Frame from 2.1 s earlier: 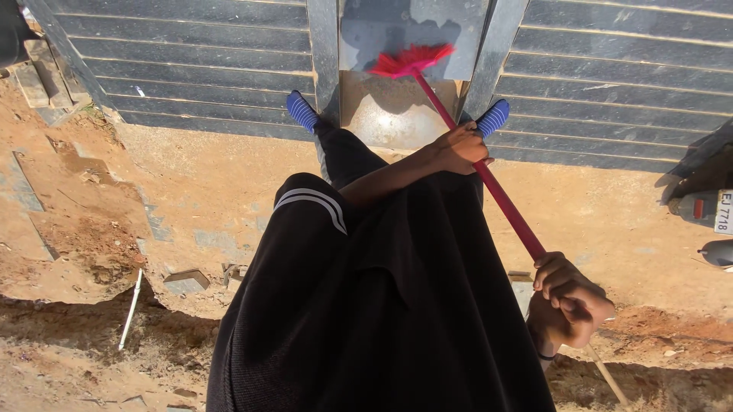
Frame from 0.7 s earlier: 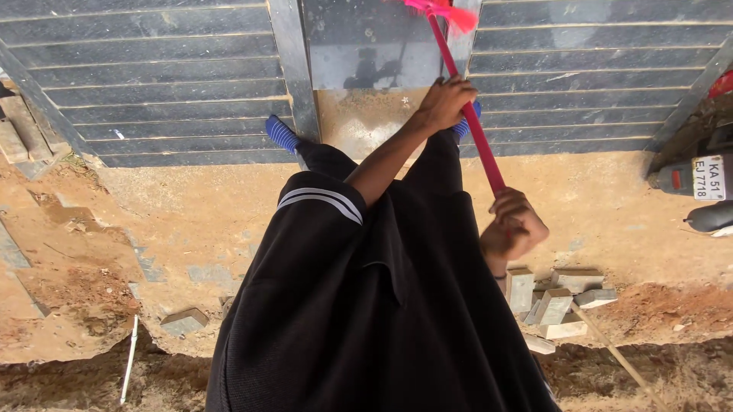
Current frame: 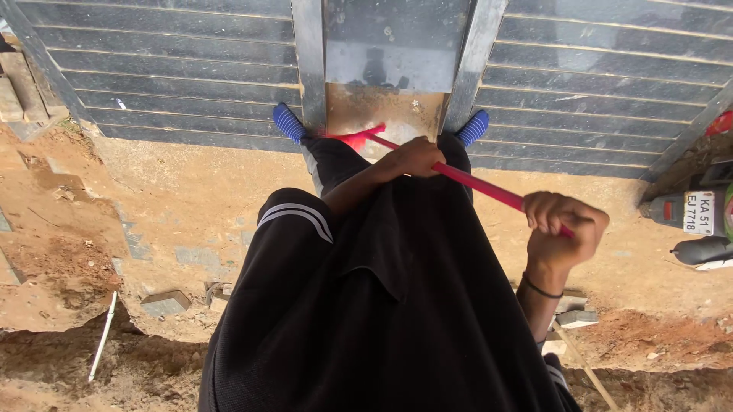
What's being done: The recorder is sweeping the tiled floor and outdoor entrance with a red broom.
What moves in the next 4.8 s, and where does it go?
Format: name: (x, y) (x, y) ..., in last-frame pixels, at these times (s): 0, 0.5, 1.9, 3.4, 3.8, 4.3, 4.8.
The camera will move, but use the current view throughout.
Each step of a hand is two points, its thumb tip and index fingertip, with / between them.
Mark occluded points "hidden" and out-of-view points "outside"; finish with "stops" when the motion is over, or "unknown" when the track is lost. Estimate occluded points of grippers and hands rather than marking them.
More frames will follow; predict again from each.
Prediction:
red broom: (426, 162) (441, 78) (347, 155) (386, 132) (387, 193) (372, 126) (387, 207)
left hand: (438, 166)/(432, 164) (441, 94)/(444, 70) (376, 154)/(372, 150) (410, 139)/(401, 134) (404, 197)/(400, 194) (397, 125)/(392, 119) (409, 201)/(408, 201)
right hand: (569, 212)/(550, 230) (494, 181)/(485, 186) (387, 218)/(395, 213) (467, 167)/(465, 178) (441, 180)/(443, 193) (423, 174)/(427, 179) (442, 234)/(444, 235)

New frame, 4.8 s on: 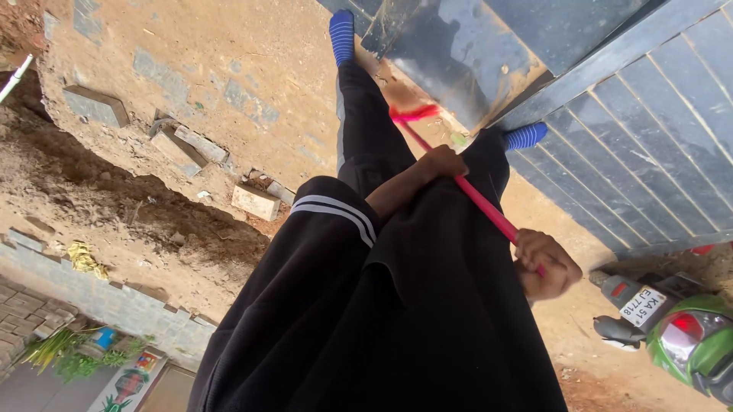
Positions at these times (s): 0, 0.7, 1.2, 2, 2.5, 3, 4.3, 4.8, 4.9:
red broom: (452, 172) (449, 118) (459, 176) (468, 188) (523, 112) (516, 165) (507, 171) (501, 196) (507, 189)
left hand: (458, 172)/(457, 171) (460, 131)/(462, 125) (463, 169)/(460, 164) (449, 192)/(449, 191) (499, 125)/(503, 111) (493, 174)/(495, 169) (476, 178)/(482, 173) (462, 199)/(463, 194) (475, 194)/(477, 187)
right hand: (544, 257)/(544, 258) (509, 216)/(508, 216) (518, 284)/(525, 283) (518, 273)/(507, 283) (583, 257)/(567, 260) (519, 267)/(510, 267) (502, 280)/(500, 272) (573, 313)/(561, 311) (576, 318)/(558, 320)

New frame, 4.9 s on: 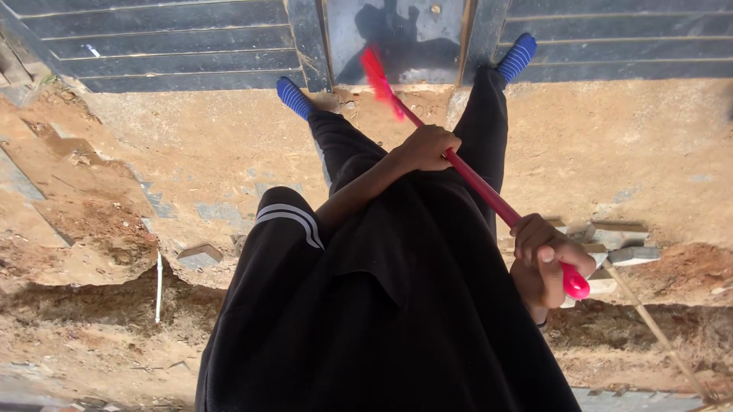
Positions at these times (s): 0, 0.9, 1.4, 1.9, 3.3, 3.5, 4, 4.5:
red broom: (444, 151) (393, 93) (470, 144) (394, 83) (448, 145) (409, 170) (331, 153) (427, 203)
left hand: (450, 163)/(447, 156) (412, 92)/(409, 84) (488, 153)/(488, 144) (414, 90)/(415, 87) (456, 154)/(452, 148) (425, 157)/(426, 159) (363, 154)/(359, 138) (405, 206)/(409, 193)
right hand: (537, 251)/(535, 258) (509, 156)/(509, 168) (627, 272)/(607, 284) (498, 176)/(481, 168) (450, 226)/(450, 215) (417, 221)/(415, 210) (356, 270)/(351, 264) (396, 270)/(398, 259)

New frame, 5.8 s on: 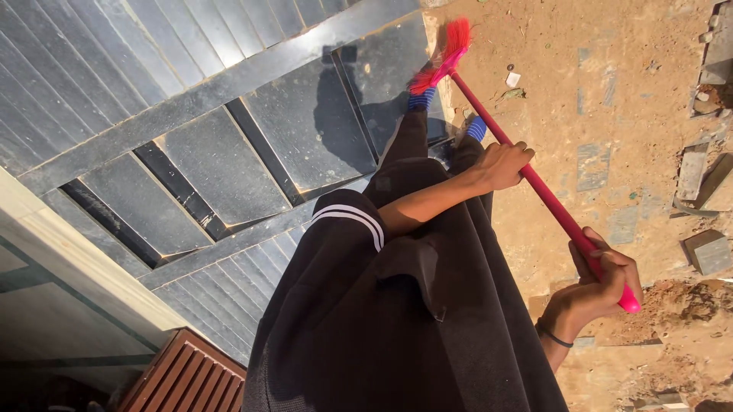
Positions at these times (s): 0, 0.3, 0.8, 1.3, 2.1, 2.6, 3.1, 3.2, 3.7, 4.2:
red broom: (513, 154) (441, 123) (521, 146) (449, 117) (446, 118) (529, 148) (454, 105) (465, 113) (609, 219) (507, 306)
left hand: (513, 168)/(517, 157) (454, 129)/(452, 123) (511, 161)/(512, 153) (452, 125)/(452, 118) (446, 124)/(447, 119) (518, 160)/(520, 153) (447, 114)/(450, 110) (462, 112)/(465, 110) (568, 223)/(578, 213) (452, 288)/(456, 281)
right hand: (607, 256)/(597, 252) (550, 156)/(540, 155) (593, 258)/(583, 253) (546, 176)/(539, 174) (551, 168)/(542, 164) (594, 270)/(588, 264) (546, 160)/(538, 157) (554, 170)/(547, 167) (666, 377)/(623, 359) (605, 386)/(553, 377)

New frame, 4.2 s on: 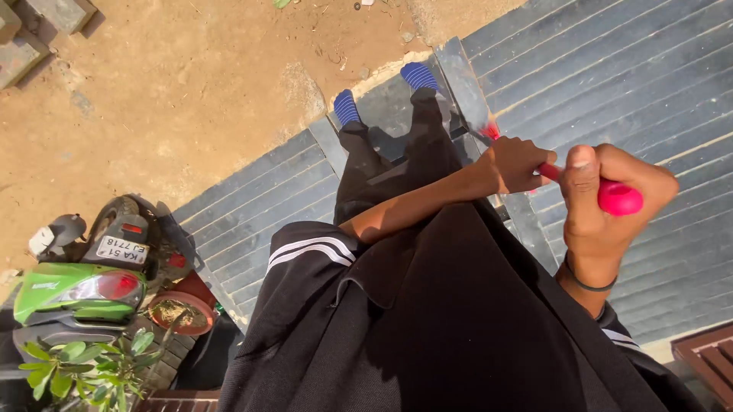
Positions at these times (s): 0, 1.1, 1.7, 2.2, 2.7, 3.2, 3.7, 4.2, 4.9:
red broom: (529, 162) (549, 205) (503, 102) (640, 87) outside outside (713, 32) outside outside
left hand: (543, 177)/(538, 167) (505, 209)/(519, 208) (464, 118)/(474, 111) (566, 105)/(574, 104) (538, 31)/(549, 30) (531, 23)/(529, 24) (623, 57)/(633, 60) (548, 29)/(551, 28) outside
right hand: (580, 145)/(575, 195) (551, 328)/(522, 321) (590, 207)/(552, 209) (663, 123)/(635, 131) outside/(710, 114) (625, 35)/(626, 50) outside/(717, 123) outside/(731, 93) outside

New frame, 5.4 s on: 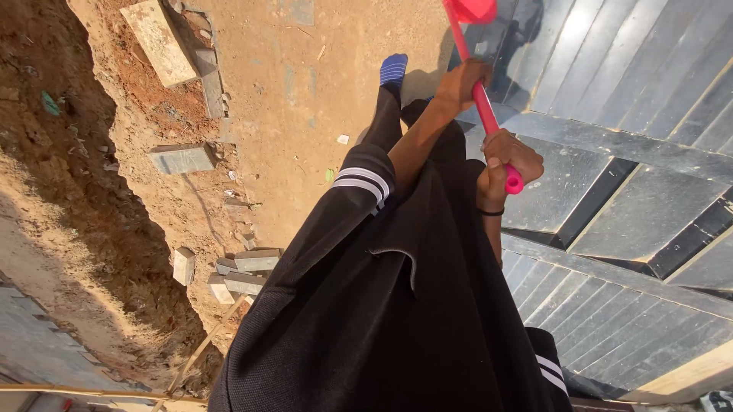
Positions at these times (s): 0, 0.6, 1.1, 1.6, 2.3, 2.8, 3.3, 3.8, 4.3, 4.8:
red broom: (473, 80) (489, 96) (426, 65) outside outside outside outside outside outside outside
left hand: (479, 84)/(480, 80) (493, 110)/(501, 104) (445, 73)/(440, 67) outside outside outside outside outside outside outside
right hand: (486, 158)/(490, 167) (511, 245)/(513, 242) (471, 139)/(477, 148) (566, 85)/(564, 96) outside outside outside outside outside outside

